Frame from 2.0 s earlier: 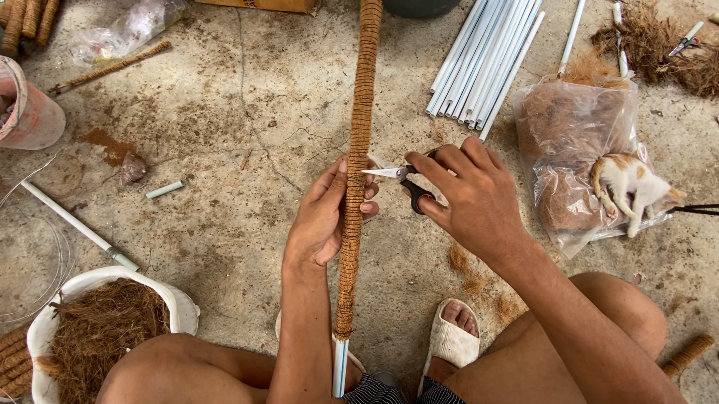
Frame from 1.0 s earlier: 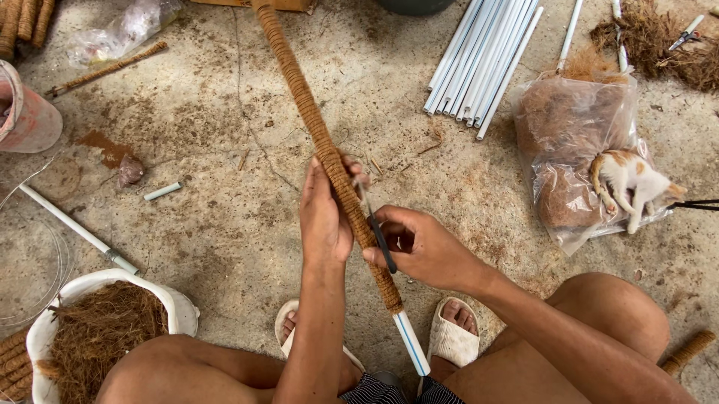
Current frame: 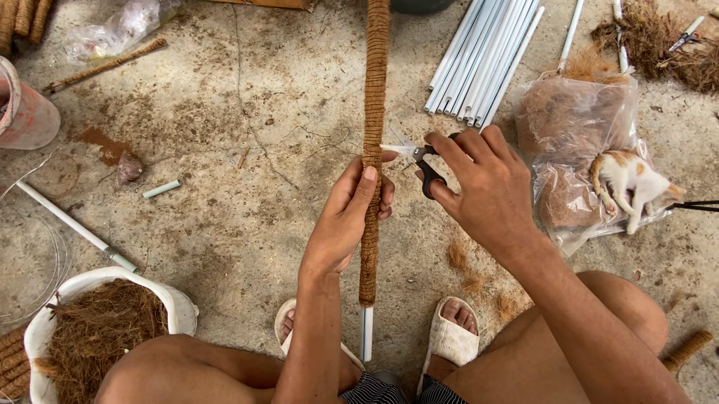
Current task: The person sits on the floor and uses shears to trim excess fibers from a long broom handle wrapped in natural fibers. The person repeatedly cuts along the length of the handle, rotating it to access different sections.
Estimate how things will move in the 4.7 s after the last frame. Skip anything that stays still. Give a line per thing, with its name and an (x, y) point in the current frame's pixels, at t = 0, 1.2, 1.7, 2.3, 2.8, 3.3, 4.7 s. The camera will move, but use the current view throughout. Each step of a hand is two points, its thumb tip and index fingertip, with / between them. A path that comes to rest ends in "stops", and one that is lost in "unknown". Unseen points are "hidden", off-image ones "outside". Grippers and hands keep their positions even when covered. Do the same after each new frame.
coir-wrapped white pole: (373, 151) (381, 133) (342, 144) (340, 147) (339, 144) (330, 149) (330, 148)
black-handled scissors: (419, 155) (418, 159) (392, 200) (397, 194) (397, 191) (389, 213) (386, 210)
left hand: (375, 170)/(395, 162) (374, 173)/(382, 165) (343, 162)/(352, 153) (340, 164)/(343, 147) (339, 161)/(344, 148) (327, 156)/(341, 145) (338, 156)/(333, 148)
right hand: (428, 184)/(438, 145) (429, 173)/(433, 149) (412, 226)/(403, 181) (415, 191)/(404, 175) (411, 209)/(408, 176) (414, 243)/(397, 201) (408, 235)/(394, 194)

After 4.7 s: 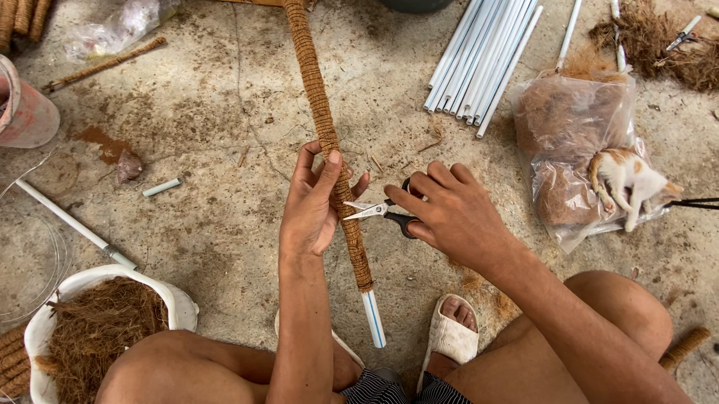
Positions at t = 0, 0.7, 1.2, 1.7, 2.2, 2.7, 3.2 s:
coir-wrapped white pole: (329, 146) (331, 146) (335, 150) (299, 146) outside outside outside
black-handled scissors: (385, 209) (384, 209) (387, 206) (393, 221) (365, 80) (344, 89) (378, 71)
left hand: (337, 154)/(332, 146) (336, 156)/(334, 148) (331, 155)/(341, 155) (285, 138)/(295, 132) (320, 29)/(360, 14) (293, 94)/(312, 94) (318, 100)/(330, 96)
right hand: (407, 233)/(393, 193) (403, 222)/(387, 192) (403, 222)/(392, 193) (378, 244)/(372, 220) (339, 129)/(329, 102) (339, 118)/(346, 59) (385, 100)/(384, 50)

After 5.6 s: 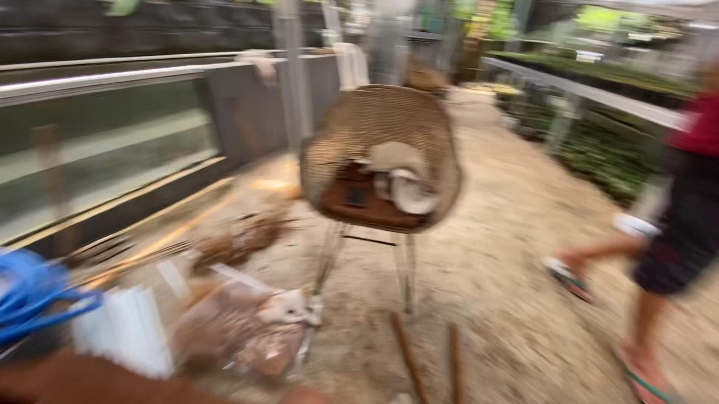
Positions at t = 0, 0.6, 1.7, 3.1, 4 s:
black-handled scissors: hidden outside outside outside (124, 397)
right hand: (98, 337)/(84, 308) outside outside outside (124, 403)/(102, 385)

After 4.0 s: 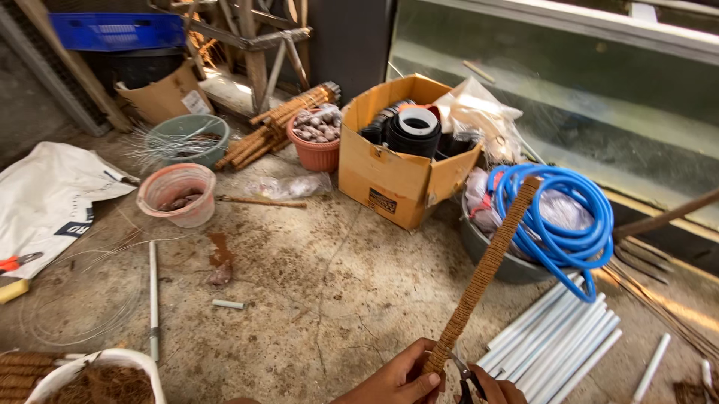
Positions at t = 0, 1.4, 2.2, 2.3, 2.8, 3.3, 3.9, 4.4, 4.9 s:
coir-wrapped white pole: (470, 299) (470, 308) (452, 304) (454, 303) (446, 303) (470, 323) (465, 319) (475, 342) (502, 377)
black-handled scissors: (466, 376) (463, 381) (443, 374) (442, 373) (473, 366) (479, 366) (466, 372) (513, 387) (513, 399)
left hand: (439, 367)/(443, 366) (407, 386)/(423, 386) (395, 374)/(411, 377) (395, 375)/(411, 378) (392, 374)/(415, 378) (400, 389)/(421, 397) (402, 391)/(412, 385) outside/(412, 389) outside
right hand: (462, 379)/(469, 350) outside/(479, 367) outside/(460, 363) outside/(458, 364) (468, 401)/(486, 363) (480, 399)/(496, 360) outside/(481, 365) (486, 393)/(505, 364) (487, 402)/(484, 391)

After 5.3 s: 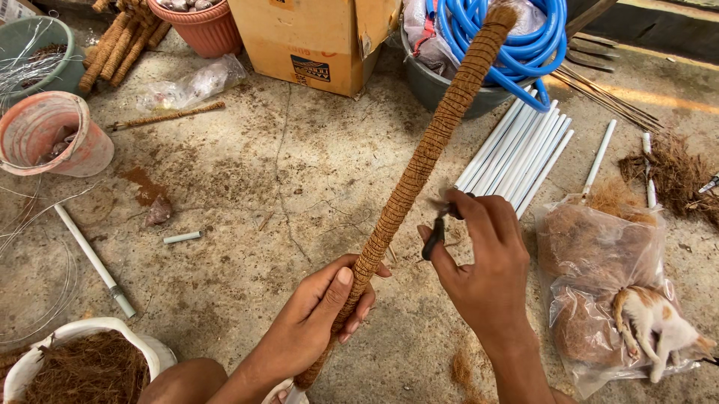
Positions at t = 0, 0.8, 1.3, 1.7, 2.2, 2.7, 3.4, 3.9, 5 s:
coir-wrapped white pole: (401, 202) (401, 207) (411, 214) (414, 218) (423, 239) (376, 259) (363, 245) stops
black-handled scissors: (440, 220) (444, 212) (473, 199) (483, 196) (509, 197) (440, 220) (423, 211) stops
left hand: (348, 270)/(382, 278) (349, 271)/(382, 276) (351, 276)/(382, 282) (349, 277)/(382, 283) (367, 300)/(370, 288) (355, 274)/(379, 285) (342, 267)/(371, 273) (342, 267)/(370, 271) (345, 270)/(365, 278)
right hand: (424, 232)/(444, 199) (442, 227)/(458, 201) (458, 216)/(486, 191) (475, 215)/(497, 191) (471, 218)/(471, 196) (418, 232)/(439, 204) (422, 237)/(435, 204) (426, 235)/(438, 205) (428, 233)/(438, 202)

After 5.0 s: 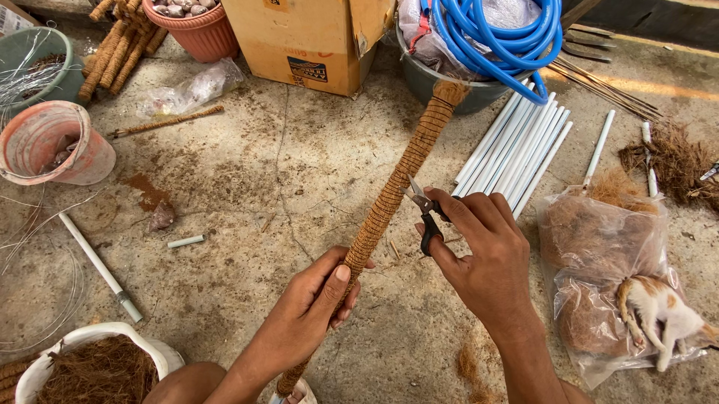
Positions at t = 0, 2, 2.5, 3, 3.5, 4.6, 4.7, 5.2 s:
coir-wrapped white pole: (363, 247) hidden (265, 176) (270, 201) (285, 227) (369, 247) (367, 249) (365, 254)
black-handled scissors: (427, 206) hidden hidden (416, 198) (399, 258) (440, 223) (440, 223) (449, 222)

